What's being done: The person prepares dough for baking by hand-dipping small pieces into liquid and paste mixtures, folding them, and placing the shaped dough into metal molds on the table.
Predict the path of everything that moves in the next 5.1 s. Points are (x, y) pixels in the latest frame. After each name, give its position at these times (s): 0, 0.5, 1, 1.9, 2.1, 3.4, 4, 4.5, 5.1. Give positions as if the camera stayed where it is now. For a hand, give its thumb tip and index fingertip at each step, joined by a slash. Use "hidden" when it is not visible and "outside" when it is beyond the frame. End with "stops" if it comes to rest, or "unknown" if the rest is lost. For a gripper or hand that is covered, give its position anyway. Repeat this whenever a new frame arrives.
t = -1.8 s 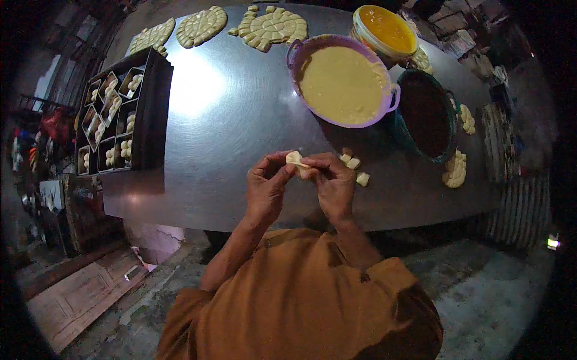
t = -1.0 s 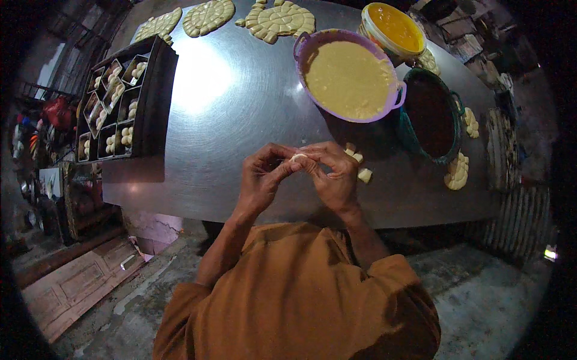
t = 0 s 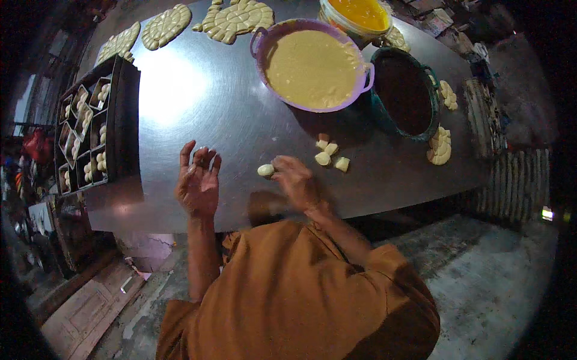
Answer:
small dough piece: (331, 148) (307, 138) (333, 149) (321, 176) (319, 182) (404, 125) (318, 142) (288, 152) (281, 167)
left hand: (192, 170)/(191, 141) (234, 158)/(232, 146) (329, 171)/(325, 135) (334, 173)/(336, 163) (330, 185)/(330, 174) (281, 167)/(285, 168) (287, 150)/(304, 150) (292, 160)/(285, 148) (273, 156)/(281, 152)
right hand: (284, 174)/(279, 163) (305, 142)/(304, 136) (329, 148)/(326, 139) (322, 170)/(310, 162) (322, 179)/(310, 174) (402, 129)/(396, 121) (326, 150)/(323, 123) (308, 168)/(298, 155) (298, 168)/(293, 155)

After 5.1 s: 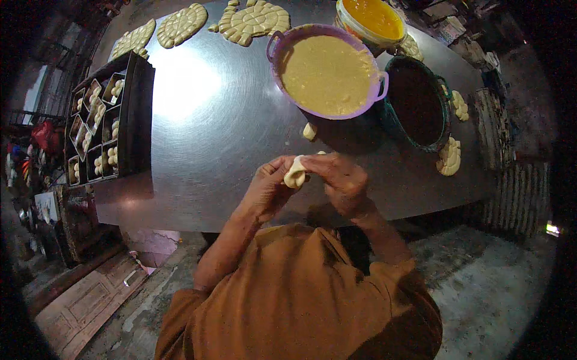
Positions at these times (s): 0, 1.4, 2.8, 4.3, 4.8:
small dough piece: (296, 173) (293, 174) (271, 179) hidden (276, 182)
small dough piece: (321, 154) (321, 154) (321, 154) (390, 46) (364, 26)
left hand: (287, 160)/(296, 157) (284, 169)/(289, 167) (230, 175)/(227, 160) (304, 156)/(306, 157) (251, 149)/(256, 150)
right hand: (311, 174)/(308, 161) (297, 178)/(294, 165) (279, 188)/(274, 179) (394, 50)/(390, 35) (370, 25)/(357, 20)

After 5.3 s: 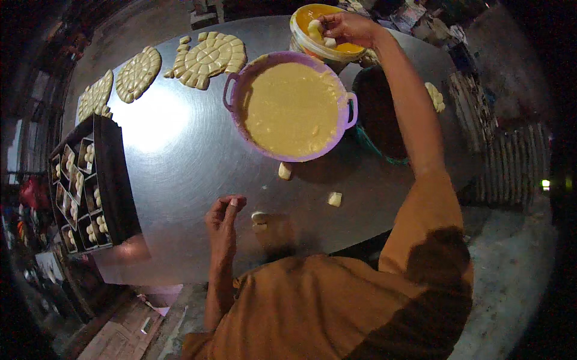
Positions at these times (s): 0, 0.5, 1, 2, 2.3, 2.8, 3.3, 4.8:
small dough piece: (318, 32) (267, 186) (257, 203) (259, 221) (257, 220) (261, 219) (265, 222) (273, 217)
left hand: (234, 200)/(239, 200) (246, 202)/(265, 194) (244, 208)/(248, 202) (244, 216)/(252, 209) (249, 221)/(253, 211) (252, 213)/(257, 206) (262, 227)/(265, 221) (216, 224)/(213, 211)
right hand: (322, 36)/(311, 26) (275, 202)/(261, 157) (273, 217)/(262, 210) (268, 233)/(253, 219) (264, 225)/(263, 212) (266, 232)/(260, 225) (264, 226)/(262, 215) (284, 168)/(290, 164)

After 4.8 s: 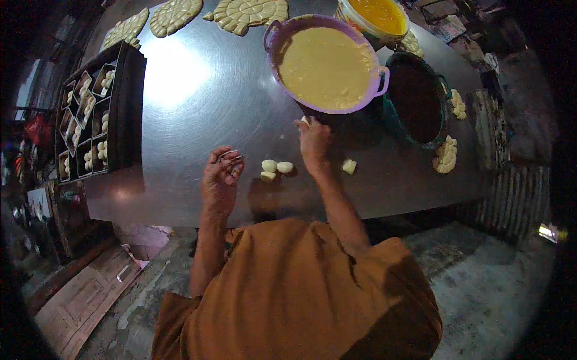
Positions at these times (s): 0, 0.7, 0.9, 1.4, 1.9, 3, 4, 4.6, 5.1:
small dough piece: (306, 121) (345, 185) (350, 162) (340, 99) (342, 106) (289, 143) (282, 156) (279, 163) (285, 163)
left hand: (226, 161)/(225, 148) (362, 190)/(359, 171) (360, 176)/(360, 151) (275, 165)/(279, 162) (277, 165)/(280, 164) (292, 151)/(284, 142) (273, 155)/(274, 147) (275, 156)/(279, 152) (277, 159)/(279, 160)
right hand: (304, 126)/(309, 125) (313, 180)/(315, 162) (338, 173)/(347, 155) (353, 101)/(345, 100) (349, 109)/(343, 107) (306, 162)/(300, 152) (287, 165)/(292, 149) (284, 172)/(281, 159) (286, 163)/(285, 163)

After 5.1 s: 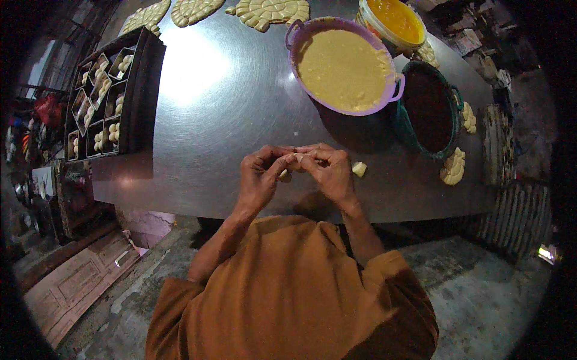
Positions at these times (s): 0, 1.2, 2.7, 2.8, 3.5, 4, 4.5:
small dough piece: hidden (281, 161) (85, 102) (87, 100) hidden hidden hidden
small dough piece: (283, 174) (279, 171) (86, 105) (88, 104) hidden hidden hidden
small dough piece: (298, 158) (296, 171) hidden hidden hidden hidden hidden
left hand: (290, 154)/(292, 155) (253, 167)/(250, 155) (146, 176)/(143, 174) (148, 178)/(145, 175) (137, 177)/(134, 173) (311, 169)/(316, 161) (377, 182)/(381, 174)
right hand: (299, 158)/(298, 158) (282, 178)/(293, 154) (88, 107)/(84, 100) (90, 105)/(84, 99) (320, 178)/(319, 174) (353, 160)/(358, 157) (343, 182)/(334, 177)

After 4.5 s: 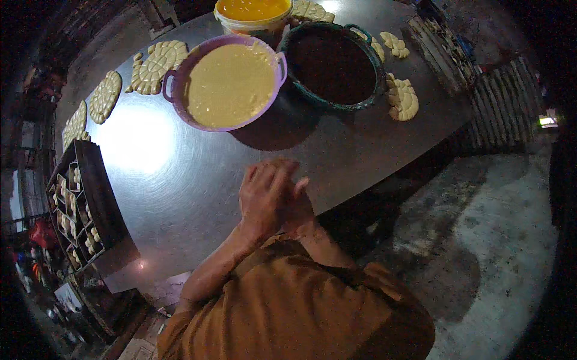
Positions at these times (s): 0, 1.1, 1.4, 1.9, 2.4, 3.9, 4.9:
small dough piece: hidden (333, 97) (337, 99) (294, 121) (247, 167) (224, 189) (228, 199)
left hand: (294, 174)/(293, 165) (215, 194)/(218, 192) (222, 199)/(225, 197) (248, 177)/(263, 174) (223, 174)/(237, 172) (216, 196)/(214, 187) (229, 202)/(230, 199)
right hand: (278, 186)/(269, 185) (333, 98)/(323, 93) (338, 100)/(327, 95) (303, 131)/(287, 100) (261, 178)/(255, 150) (230, 190)/(230, 181) (231, 200)/(229, 193)

